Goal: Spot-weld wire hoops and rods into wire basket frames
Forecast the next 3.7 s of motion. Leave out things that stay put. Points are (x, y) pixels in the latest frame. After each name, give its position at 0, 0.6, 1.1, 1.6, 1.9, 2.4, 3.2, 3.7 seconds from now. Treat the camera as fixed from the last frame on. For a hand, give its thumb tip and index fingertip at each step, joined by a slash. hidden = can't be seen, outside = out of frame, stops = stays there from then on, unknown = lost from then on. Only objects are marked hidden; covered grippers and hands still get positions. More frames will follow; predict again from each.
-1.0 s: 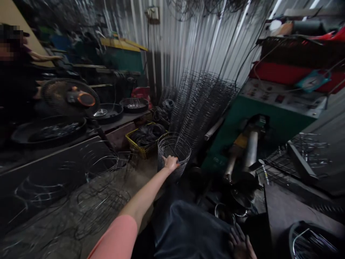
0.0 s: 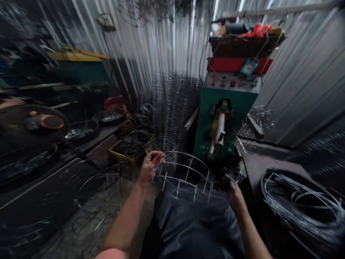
curved wire grid basket frame: (183, 176) (203, 191) (204, 199) (203, 198) (201, 191) (198, 177) (203, 171) (203, 170)
U-shaped wire hoop: hidden hidden hidden hidden (318, 196) (263, 199) (220, 164) (221, 163)
left hand: (161, 157)/(161, 157) (191, 184)/(190, 179) (206, 194)/(201, 188) (204, 191)/(199, 186) (202, 185)/(198, 181) (200, 171)/(197, 168) (204, 163)/(201, 163) (206, 161)/(202, 162)
right hand: (229, 183)/(226, 178) (220, 191)/(215, 190) (306, 204)/(308, 202) unknown

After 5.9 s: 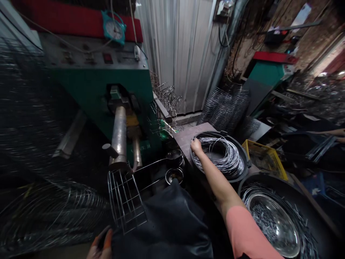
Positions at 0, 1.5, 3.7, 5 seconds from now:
curved wire grid basket frame: (126, 200) (123, 190) (124, 185) outside
U-shaped wire hoop: (154, 164) (147, 172) (145, 165) (134, 194)
U-shaped wire hoop: (208, 139) (148, 163) hidden (134, 188)
left hand: (110, 233)/(108, 232) (114, 186)/(114, 182) (114, 175)/(115, 173) unknown
right hand: (193, 141)/(192, 142) (159, 166)/(160, 167) unknown

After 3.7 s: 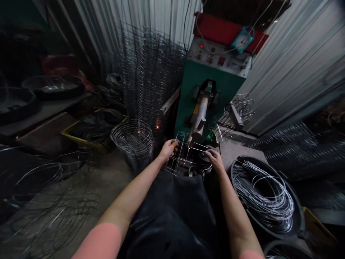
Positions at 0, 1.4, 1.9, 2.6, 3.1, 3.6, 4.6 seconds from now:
curved wire grid basket frame: (179, 153) (173, 208) (199, 193) (173, 192) (173, 190) (172, 190) (178, 166)
U-shaped wire hoop: (198, 150) (197, 164) (219, 169) (208, 186) (205, 178) (205, 177) (195, 161)
U-shaped wire hoop: hidden (199, 160) (221, 167) (205, 177) (202, 171) (201, 169) (194, 155)

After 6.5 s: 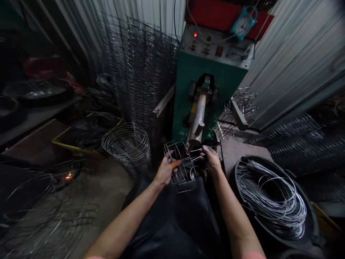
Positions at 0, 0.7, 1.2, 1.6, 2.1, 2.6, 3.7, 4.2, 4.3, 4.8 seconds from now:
curved wire grid basket frame: (180, 166) (178, 164) (178, 163) (179, 163) (177, 164) (175, 162) (214, 240) outside outside outside
U-shaped wire hoop: (195, 158) (192, 156) (191, 154) (193, 154) (192, 152) (192, 158) (212, 197) (206, 204) (204, 206) (190, 152)
U-shaped wire hoop: (195, 150) (190, 151) (190, 149) (191, 149) (190, 147) (192, 153) (214, 192) (207, 201) (206, 203) (190, 150)
left hand: (182, 160)/(173, 151) (178, 156)/(169, 150) (177, 155)/(170, 149) (178, 156)/(170, 149) (177, 156)/(169, 148) (173, 163)/(168, 151) unknown

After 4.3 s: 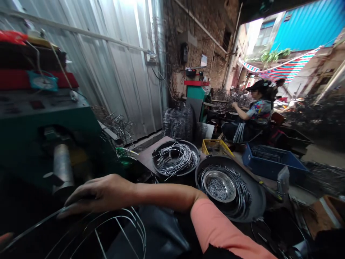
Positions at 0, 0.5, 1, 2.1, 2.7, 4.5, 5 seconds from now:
curved wire grid basket frame: (108, 234) outside outside outside outside outside outside
U-shaped wire hoop: (43, 222) (53, 203) (74, 213) (78, 203) (80, 203) (79, 207) (68, 212)
U-shaped wire hoop: (42, 219) (51, 201) (73, 212) (76, 202) (78, 202) (77, 205) (67, 210)
right hand: (65, 219)/(59, 219) (80, 191)/(77, 191) (97, 201)/(91, 203) unknown

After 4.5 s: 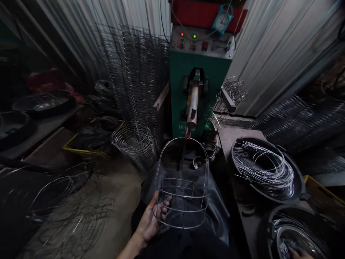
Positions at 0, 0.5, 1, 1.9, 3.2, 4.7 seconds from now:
curved wire grid basket frame: (182, 204) (179, 202) (171, 185) (171, 178) (169, 170) (168, 161)
U-shaped wire hoop: (184, 140) (182, 138) (195, 158) (197, 158) (189, 151) (183, 146)
U-shaped wire hoop: (184, 137) (182, 137) (191, 153) (192, 155) (186, 147) (179, 140)
left hand: (159, 195)/(169, 197) (153, 200)/(158, 199) (168, 190)/(160, 181) (171, 187)/(165, 181) (167, 172)/(163, 168) (166, 161)/(160, 159)

